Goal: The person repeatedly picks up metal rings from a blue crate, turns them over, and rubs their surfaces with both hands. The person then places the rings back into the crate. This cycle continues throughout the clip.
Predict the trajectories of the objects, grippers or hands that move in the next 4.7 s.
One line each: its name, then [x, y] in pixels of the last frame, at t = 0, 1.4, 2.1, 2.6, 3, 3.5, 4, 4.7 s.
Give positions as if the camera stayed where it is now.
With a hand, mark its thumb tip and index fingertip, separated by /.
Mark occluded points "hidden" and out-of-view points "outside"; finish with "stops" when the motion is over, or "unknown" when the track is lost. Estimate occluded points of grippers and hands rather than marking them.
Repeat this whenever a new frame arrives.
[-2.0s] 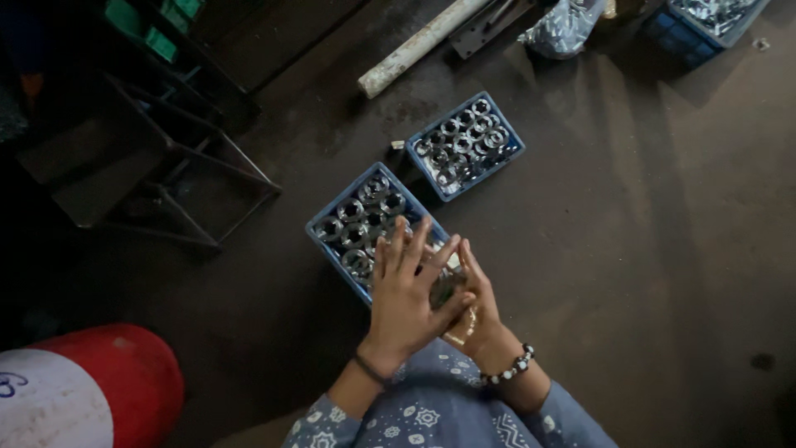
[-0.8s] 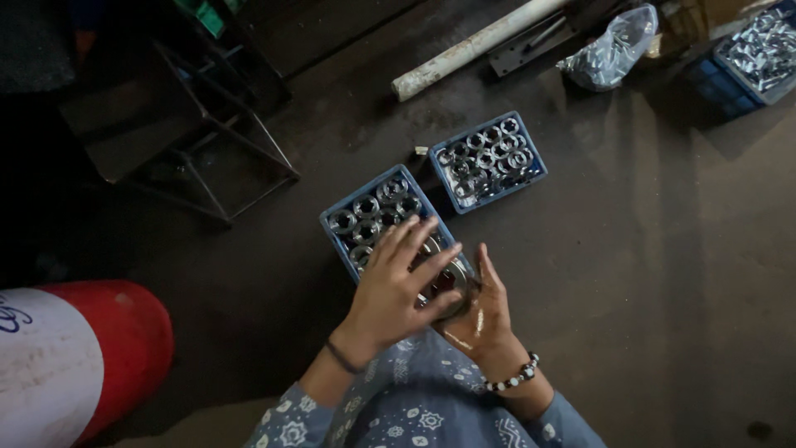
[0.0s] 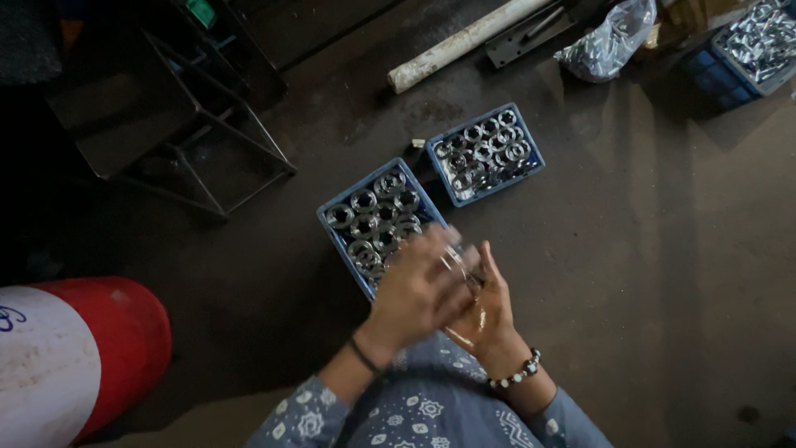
notched steel ring: [445, 274] [452, 273] [444, 275] [372, 254] [386, 269] [405, 280] stops
notched steel ring: [458, 286] hidden hidden [455, 304] [480, 307] [487, 299] [488, 305] [492, 289]
left hand: [469, 288]/[469, 249] [486, 244]/[460, 200] [466, 300]/[476, 267] [358, 232]/[385, 223] [346, 237]/[387, 225] [397, 253]/[412, 242] [375, 251]/[410, 257] [395, 262]/[411, 255]
right hand: [489, 241]/[429, 243] [483, 261]/[440, 231] [480, 257]/[441, 233] [492, 258]/[418, 257] [493, 283]/[464, 262] [492, 279]/[473, 265] [500, 275]/[476, 272] [486, 278]/[476, 277]

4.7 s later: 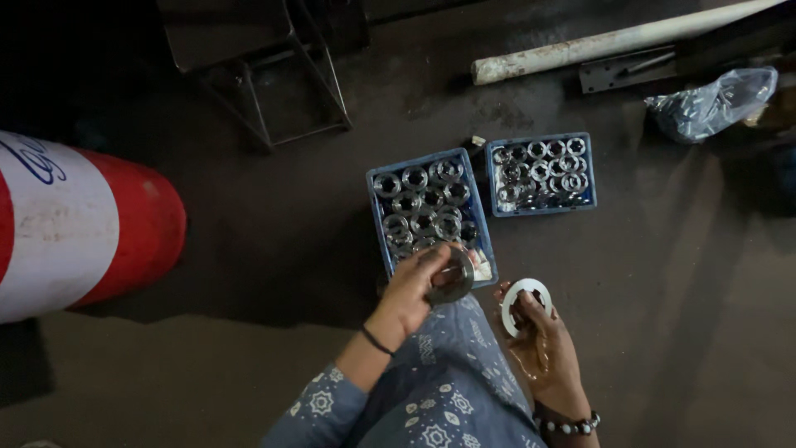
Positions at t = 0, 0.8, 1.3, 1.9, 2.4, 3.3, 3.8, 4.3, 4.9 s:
notched steel ring: [446, 274] [421, 274] [417, 260] hidden hidden hidden hidden hidden hidden
notched steel ring: [526, 307] [523, 304] [506, 323] [457, 281] [433, 249] [447, 235] [447, 235] [447, 235] hidden
notched steel ring: hidden hidden hidden hidden hidden hidden hidden [413, 210] [485, 265]
left hand: [444, 248]/[459, 247] [415, 258]/[422, 255] [428, 259]/[429, 258] [453, 268]/[455, 269] [447, 256]/[439, 252] [409, 205]/[393, 198] [426, 204]/[386, 206] [414, 206]/[398, 204] [495, 285]/[486, 270]
right hand: [528, 295]/[516, 291] [531, 297]/[527, 302] [510, 340]/[508, 323] [458, 291]/[463, 272] [473, 301]/[476, 285] [507, 328]/[512, 314] [482, 299]/[486, 288] unknown

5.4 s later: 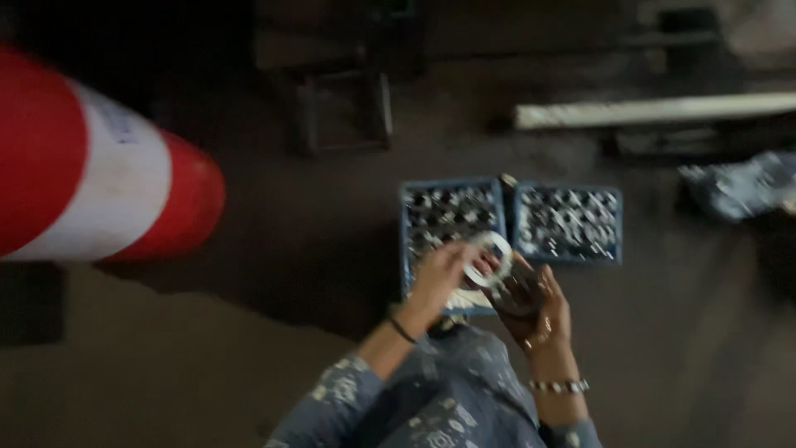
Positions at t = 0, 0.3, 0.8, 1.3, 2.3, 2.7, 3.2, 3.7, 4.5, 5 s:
notched steel ring: [486, 259] [470, 249] [506, 286] [524, 279] [488, 284] [487, 268] [507, 281] [472, 247] [469, 244] [476, 251]
notched steel ring: [516, 290] [524, 291] [509, 291] [528, 288] [508, 285] [500, 284] [512, 289] [516, 277] [530, 290] [526, 291]
left hand: [473, 251]/[482, 259] [446, 239]/[464, 243] [482, 261]/[492, 261] [543, 301]/[542, 257] [498, 301]/[519, 265] [520, 289]/[533, 247] [539, 305]/[539, 268] [485, 234]/[493, 220] [452, 216]/[478, 215] [465, 248]/[482, 212]
right hand: [547, 271]/[517, 262] [550, 265]/[528, 264] [529, 250]/[505, 247] [554, 258]/[512, 223] [517, 255]/[481, 223] [538, 260]/[507, 231] [555, 244]/[502, 214] [556, 257]/[505, 224] [573, 269]/[532, 242] [568, 272]/[524, 248]

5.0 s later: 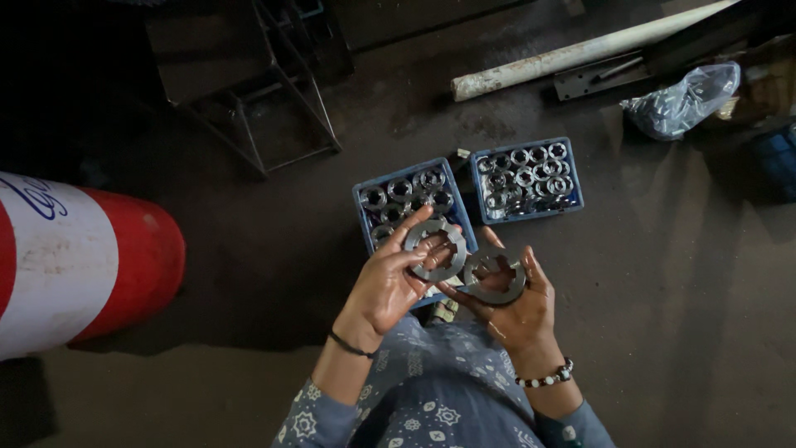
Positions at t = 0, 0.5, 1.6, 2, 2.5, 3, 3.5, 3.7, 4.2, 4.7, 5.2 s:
notched steel ring: [434, 250] [443, 260] [459, 281] [463, 307] [437, 273] [406, 269] [414, 323] [416, 326] [390, 260] hidden hidden
notched steel ring: [494, 275] [491, 287] [472, 298] [472, 313] [456, 306] [482, 304] [422, 328] [420, 330] [390, 263] hidden hidden
left hand: [421, 251]/[431, 208] [392, 232]/[448, 222] [505, 288]/[489, 230] [495, 311]/[488, 260] [451, 270]/[453, 249] [377, 242]/[420, 239] [408, 294]/[441, 293] [432, 330]/[428, 302] [401, 275]/[402, 240] [403, 219]/[394, 205] [394, 221]/[386, 209]
right hand: [529, 246]/[483, 231] [534, 255]/[477, 240] [486, 275]/[464, 251] [489, 275]/[452, 255] [485, 272]/[447, 260] [513, 275]/[473, 260] [400, 337]/[408, 288] [413, 336]/[421, 290] [442, 342]/[450, 307] [442, 383]/[450, 353] [447, 392]/[454, 360]

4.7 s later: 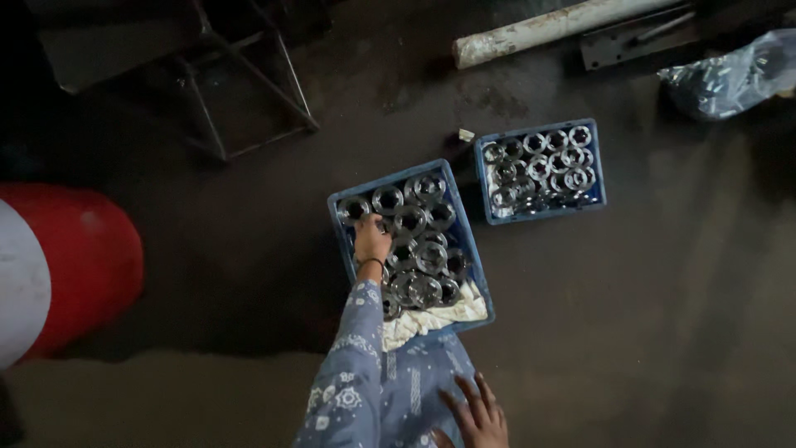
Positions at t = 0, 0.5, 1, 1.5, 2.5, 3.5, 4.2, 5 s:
notched steel ring: [381, 228] [378, 233] [351, 241] [365, 261] [420, 334] [411, 373] [417, 372] [419, 361]
notched steel ring: hidden hidden hidden hidden [430, 326] [485, 344] [436, 388] [434, 385]
left hand: [390, 224]/[379, 207] [379, 227]/[370, 210] [364, 230]/[359, 228] [360, 216]/[361, 217] [413, 354]/[426, 344] [381, 354]/[413, 325] [471, 435]/[457, 338] [467, 413]/[467, 342]
right hand: [435, 426]/[445, 391] [441, 430]/[449, 390] [426, 436]/[435, 394] [434, 423]/[434, 397] [412, 395]/[446, 305] [533, 318]/[477, 287] [468, 338]/[428, 311] [460, 348]/[428, 312]

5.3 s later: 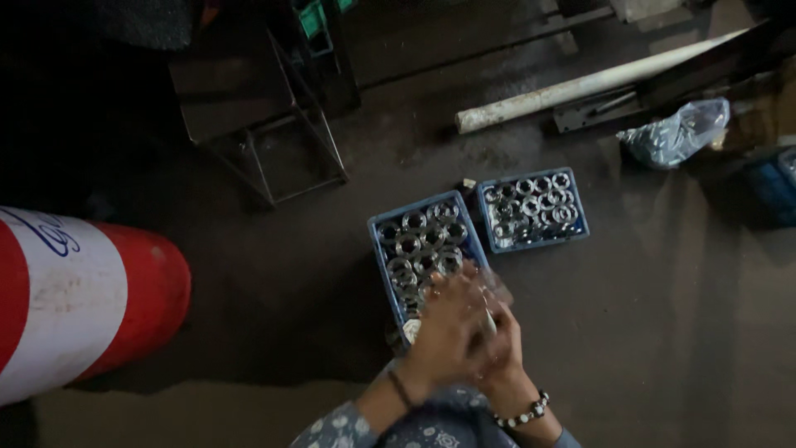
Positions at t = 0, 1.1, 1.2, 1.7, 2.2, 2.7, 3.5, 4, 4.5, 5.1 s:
notched steel ring: [473, 320] [455, 302] [448, 301] [443, 291] [442, 300] [471, 321] [493, 329] [503, 353] [486, 326] [481, 328]
notched steel ring: [481, 326] [462, 308] [458, 312] [518, 311] [519, 314] [512, 327] [506, 342] [511, 356] [493, 334] [488, 335]
left hand: [500, 336]/[501, 292] [454, 269]/[467, 260] [442, 262]/[463, 259] [411, 257]/[456, 247] [406, 265]/[457, 253] [449, 309]/[500, 289] [538, 346]/[531, 293] [534, 341]/[524, 283] [510, 326]/[500, 282] [510, 324]/[502, 276]
right hand: [505, 305]/[476, 282] [474, 294]/[458, 278] [477, 294]/[468, 272] [545, 287]/[510, 271] [554, 287]/[520, 277] [543, 302]/[510, 280] [524, 318]/[492, 286] [523, 313]/[492, 279] [508, 314]/[475, 290] [505, 321]/[484, 292]

